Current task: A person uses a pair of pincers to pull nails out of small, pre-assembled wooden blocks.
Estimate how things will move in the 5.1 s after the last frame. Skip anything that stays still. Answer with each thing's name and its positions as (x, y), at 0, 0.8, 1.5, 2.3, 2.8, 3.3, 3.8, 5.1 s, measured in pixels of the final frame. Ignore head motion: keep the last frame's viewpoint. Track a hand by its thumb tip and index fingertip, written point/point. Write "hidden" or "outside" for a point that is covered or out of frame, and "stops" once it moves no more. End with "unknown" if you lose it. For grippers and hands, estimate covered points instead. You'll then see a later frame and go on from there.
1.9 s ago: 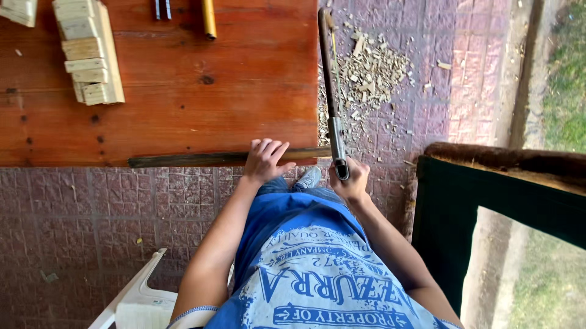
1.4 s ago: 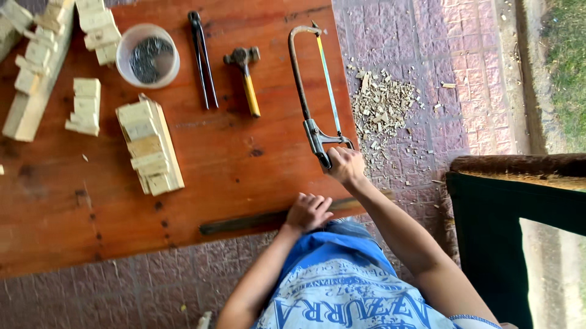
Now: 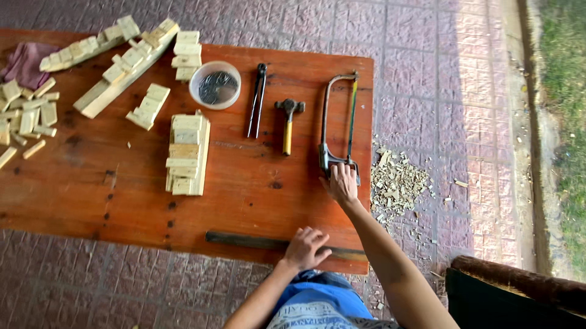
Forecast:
wide wooden block with nailed slats: (187, 154) (187, 154) (187, 154) (187, 154) (185, 157) (183, 168) (175, 162) (182, 165)
left hand: (331, 251)/(328, 237) (227, 256)/(221, 248) (159, 236)/(158, 227) (161, 190)/(160, 183) (151, 200)/(157, 189) (146, 207)/(153, 198) (177, 169)/(180, 161) (224, 150)/(221, 134)
right hand: (319, 177)/(333, 170) (244, 234)/(245, 229) (199, 222)/(203, 218) (182, 180)/(195, 170) (170, 189)/(186, 181) (167, 199)/(184, 192) (206, 184)/(213, 180) (248, 124)/(254, 127)

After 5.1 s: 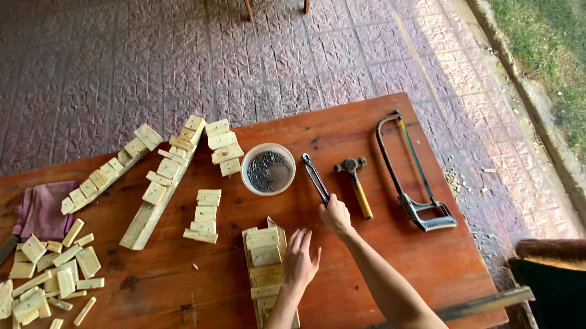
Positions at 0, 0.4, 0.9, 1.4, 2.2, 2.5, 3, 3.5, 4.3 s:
black long-handled pincers: (320, 185) (317, 250) (295, 308) outside outside outside outside outside outside
left hand: (319, 248)/(309, 231) (285, 281)/(281, 268) outside outside (276, 327)/(246, 305) (278, 328)/(249, 305) (264, 314)/(249, 297) (254, 306)/(246, 292) (255, 305)/(246, 290)
right hand: (326, 207)/(330, 207) (317, 268)/(314, 267) outside/(283, 323) outside outside outside outside outside outside

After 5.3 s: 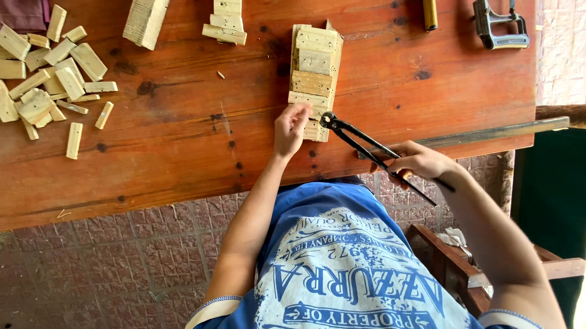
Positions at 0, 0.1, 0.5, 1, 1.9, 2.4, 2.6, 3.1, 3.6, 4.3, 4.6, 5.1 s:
black long-handled pincers: (380, 155) (375, 159) (359, 169) (356, 131) (357, 67) (353, 73) (353, 81) (351, 113) (374, 154) (385, 143) (378, 140) (392, 132)
wide wooden block with nailed slats: (312, 83) (312, 83) (312, 83) (312, 83) (312, 83) (312, 83) (312, 83) (312, 83) (320, 80) (323, 76) (322, 78) (320, 80)
small metal nail: (314, 120) (314, 120) (301, 122) (304, 71) outside hidden hidden hidden hidden hidden hidden hidden
left hand: (307, 107)/(309, 101) (311, 113)/(315, 109) (307, 121)/(307, 118) (302, 72)/(303, 72) outside outside (285, 27)/(285, 29) (288, 96)/(287, 100) (325, 133)/(307, 110) (337, 132)/(327, 116) stops
right hand: (388, 168)/(373, 165) (384, 175)/(366, 167) (365, 186)/(347, 172) (354, 145)/(351, 145) (355, 76)/(352, 79) (349, 85)/(345, 86) (345, 93)/(338, 83) (344, 126)/(342, 106) (370, 171)/(363, 151) (379, 148)/(379, 148) (367, 144)/(373, 148) (391, 137)/(386, 144)

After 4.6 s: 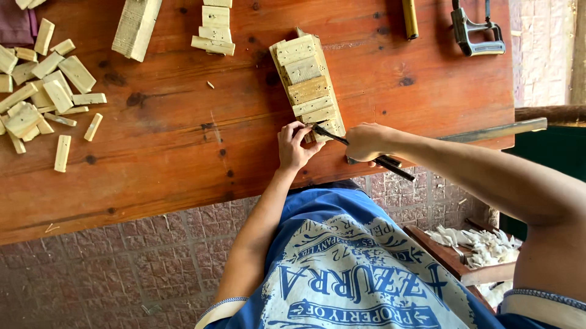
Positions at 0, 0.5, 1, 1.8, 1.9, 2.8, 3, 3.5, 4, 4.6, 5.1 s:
black long-handled pincers: (362, 149) (374, 141) (382, 144) (376, 114) (371, 109) (348, 75) (352, 72) (356, 89) (361, 127) (379, 108) (379, 85)
small metal nail: hidden (312, 127) (318, 115) (309, 71) (310, 63) outside hidden hidden hidden hidden hidden
left hand: (322, 143)/(311, 128) (321, 143)/(310, 129) (316, 123)/(311, 110) (307, 74)/(309, 72) (304, 62)/(305, 61) outside outside (289, 74)/(291, 71) (303, 122)/(303, 122) (320, 129)/(317, 127) (319, 116)/(319, 116)
right hand: (351, 153)/(357, 156) (373, 146)/(370, 153) (387, 158)/(378, 156) (378, 126)/(357, 116) (374, 121)/(356, 109) (343, 79)/(338, 79) (346, 75)/(341, 74) (347, 94)/(345, 90) (350, 131)/(350, 122) (373, 112)/(367, 107) (375, 92)/(368, 85)

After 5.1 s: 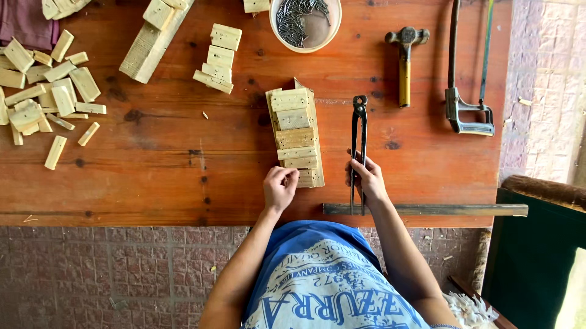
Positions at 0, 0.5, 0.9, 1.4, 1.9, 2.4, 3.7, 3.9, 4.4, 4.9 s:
black long-handled pincers: (358, 154) (348, 175) (343, 208) (344, 210) (347, 205) (351, 203) (338, 192) (340, 191) (364, 187) (345, 187)
left hand: (297, 170)/(297, 169) (269, 159)/(264, 151) (302, 171)/(298, 161) (301, 168)/(300, 161) (301, 167)/(301, 161) (300, 166)/(302, 161) (304, 149)/(304, 138) (308, 140)/(307, 128) stops
right hand: (353, 160)/(349, 150) (344, 191)/(343, 165) (340, 222)/(337, 198) (336, 216)/(335, 205) (338, 207)/(338, 208) (343, 196)/(346, 203) (323, 190)/(334, 194) (328, 187)/(333, 188) (352, 185)/(355, 188) (334, 185)/(338, 189)

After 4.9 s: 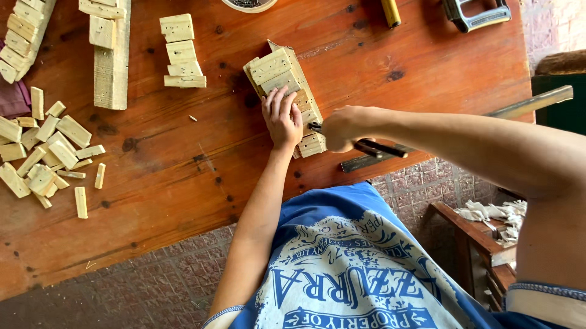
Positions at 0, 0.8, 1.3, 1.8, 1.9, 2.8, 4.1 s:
black long-handled pincers: (353, 140) (380, 137) (375, 165) (364, 174) (362, 173) (333, 148) (321, 118)
small metal nail: hidden hidden (314, 126) (302, 133) (299, 132) (255, 81) hidden
left hand: (295, 104)/(297, 95) (293, 105)/(295, 96) (306, 119)/(311, 114) (304, 130)/(306, 128) (300, 131)/(302, 129) (256, 78)/(260, 79) (240, 87)/(242, 83)
right hand: (340, 142)/(346, 144) (370, 139)/(364, 142) (374, 172)/(370, 175) (365, 182)/(360, 183) (362, 182)/(357, 183) (334, 157)/(319, 147) (321, 126)/(306, 116)

